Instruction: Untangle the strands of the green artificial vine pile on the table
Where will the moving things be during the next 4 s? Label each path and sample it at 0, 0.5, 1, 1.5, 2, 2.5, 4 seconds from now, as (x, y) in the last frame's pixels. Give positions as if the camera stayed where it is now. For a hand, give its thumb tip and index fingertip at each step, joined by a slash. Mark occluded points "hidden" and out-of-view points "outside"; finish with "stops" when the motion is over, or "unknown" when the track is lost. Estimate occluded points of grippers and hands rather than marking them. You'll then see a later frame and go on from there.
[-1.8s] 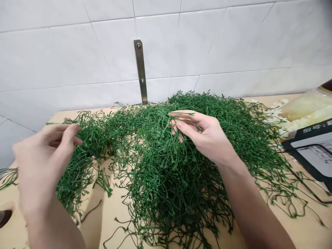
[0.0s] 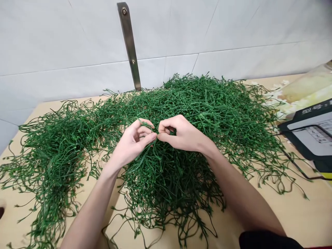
green artificial vine sprig: (155, 135) (155, 137) (152, 135) (156, 137) (150, 136) (150, 135) (143, 137)
left hand: (161, 136)/(153, 128) (159, 133)/(154, 130) (158, 133)/(151, 131) (159, 137)/(153, 131) (156, 129)/(146, 125) (156, 133)/(148, 127) (150, 130)/(142, 124)
right hand: (157, 136)/(167, 141) (159, 136)/(164, 140) (165, 133)/(164, 137) (161, 138)/(166, 147) (162, 132)/(155, 138) (155, 134)/(158, 137) (161, 131)/(157, 139)

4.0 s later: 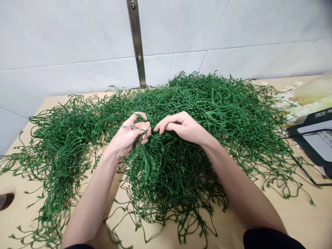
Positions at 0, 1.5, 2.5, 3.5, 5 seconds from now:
green artificial vine sprig: (147, 133) (156, 135) (149, 134) (153, 134) (149, 129)
left hand: (154, 126)/(146, 120) (158, 135)/(156, 126) (156, 131)/(147, 122) (159, 131)/(152, 123) (150, 123)/(150, 121)
right hand: (166, 128)/(161, 135) (154, 135)/(162, 145) (152, 133)/(152, 137) (157, 131)/(160, 139) (153, 125)/(154, 133)

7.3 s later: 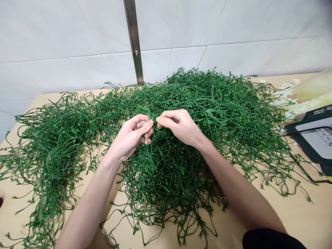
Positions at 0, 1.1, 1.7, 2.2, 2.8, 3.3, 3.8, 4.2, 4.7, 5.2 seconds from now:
green artificial vine sprig: (152, 129) (151, 128) (149, 129) (150, 130) (153, 127) (156, 130) (164, 137) (167, 137) (167, 136) (163, 134)
left hand: (158, 122)/(150, 124) (158, 122)/(149, 128) (154, 117)/(147, 121) (145, 114)/(150, 113) (160, 124)/(151, 126) (163, 123)/(156, 125) (165, 132)/(162, 132) (169, 132)/(164, 133) (172, 132)/(165, 135) (166, 131)/(161, 133)
right hand: (158, 122)/(159, 131) (157, 127)/(157, 138) (157, 122)/(152, 129) (154, 130)/(155, 138) (157, 119)/(164, 129) (158, 127)/(162, 136) (167, 135)/(168, 143) (172, 138)/(174, 148) (170, 137)/(173, 146) (164, 136)/(168, 141)

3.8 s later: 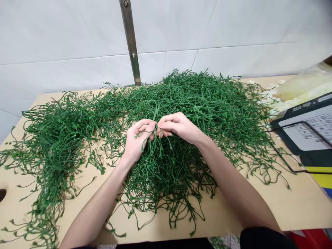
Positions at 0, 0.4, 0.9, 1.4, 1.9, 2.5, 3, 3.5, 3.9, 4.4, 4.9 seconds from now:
green artificial vine sprig: (156, 129) (160, 130) (160, 129) (156, 127) (156, 128) (155, 130) (155, 129) (158, 127) (160, 128) (162, 129) (167, 135)
left hand: (157, 124)/(155, 126) (161, 125)/(157, 127) (163, 125)/(158, 128) (159, 124)/(155, 127) (159, 125)/(155, 127) (160, 125)/(153, 129) (158, 123)/(153, 125) (162, 130)/(158, 125) (161, 127)/(158, 124) (164, 135)/(162, 129) (164, 135)/(163, 137)
right hand: (159, 127)/(160, 134) (164, 130)/(166, 139) (163, 130)/(165, 138) (156, 129)/(160, 134) (159, 129)/(160, 136) (160, 129)/(163, 138) (162, 128)/(158, 131) (156, 129)/(158, 135) (160, 132)/(164, 135) (162, 131)/(167, 141) (168, 138)/(169, 146)

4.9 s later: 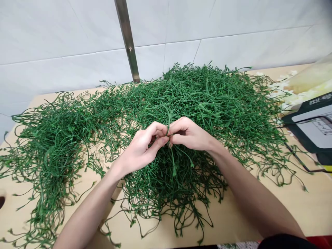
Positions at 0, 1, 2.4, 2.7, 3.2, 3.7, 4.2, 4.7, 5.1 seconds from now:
green artificial vine sprig: (170, 137) (161, 127) (161, 130) (165, 129) (166, 130) (160, 130) (153, 125) (159, 129) (158, 130)
left hand: (167, 138)/(165, 140) (164, 127)/(159, 127) (170, 133)/(160, 134) (170, 131)/(162, 135) (169, 133)/(164, 139) (168, 131)/(158, 134) (157, 124)/(151, 121) (161, 128)/(152, 119) (162, 133)/(151, 118)
right hand: (170, 140)/(172, 149) (167, 124)/(168, 136) (162, 142)/(168, 148) (168, 140)/(169, 150) (169, 141)/(172, 152) (169, 136)/(166, 148) (161, 132)/(162, 141) stops

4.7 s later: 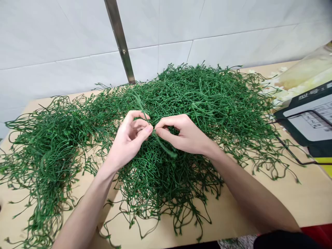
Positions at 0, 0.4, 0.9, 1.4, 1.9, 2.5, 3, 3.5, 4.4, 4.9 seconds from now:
green artificial vine sprig: (153, 129) (152, 131) (155, 133) (156, 133) (157, 130) (146, 125) (144, 124) (146, 127) (126, 134) (153, 120)
left hand: (155, 128)/(146, 120) (156, 133)/(144, 119) (158, 144)/(154, 125) (157, 144)/(155, 125) (156, 132)/(156, 127) (148, 121)/(141, 118) (150, 122)/(140, 121) (151, 125)/(144, 127) (114, 165)/(121, 179) (131, 124)/(127, 135)
right hand: (158, 131)/(157, 140) (156, 132)/(158, 140) (156, 138)/(158, 147) (158, 142)/(159, 149) (159, 140)/(166, 147) (163, 130)/(157, 138) (150, 136)/(153, 140) (156, 137)/(154, 143) (143, 141)/(139, 104) (164, 116)/(152, 112)

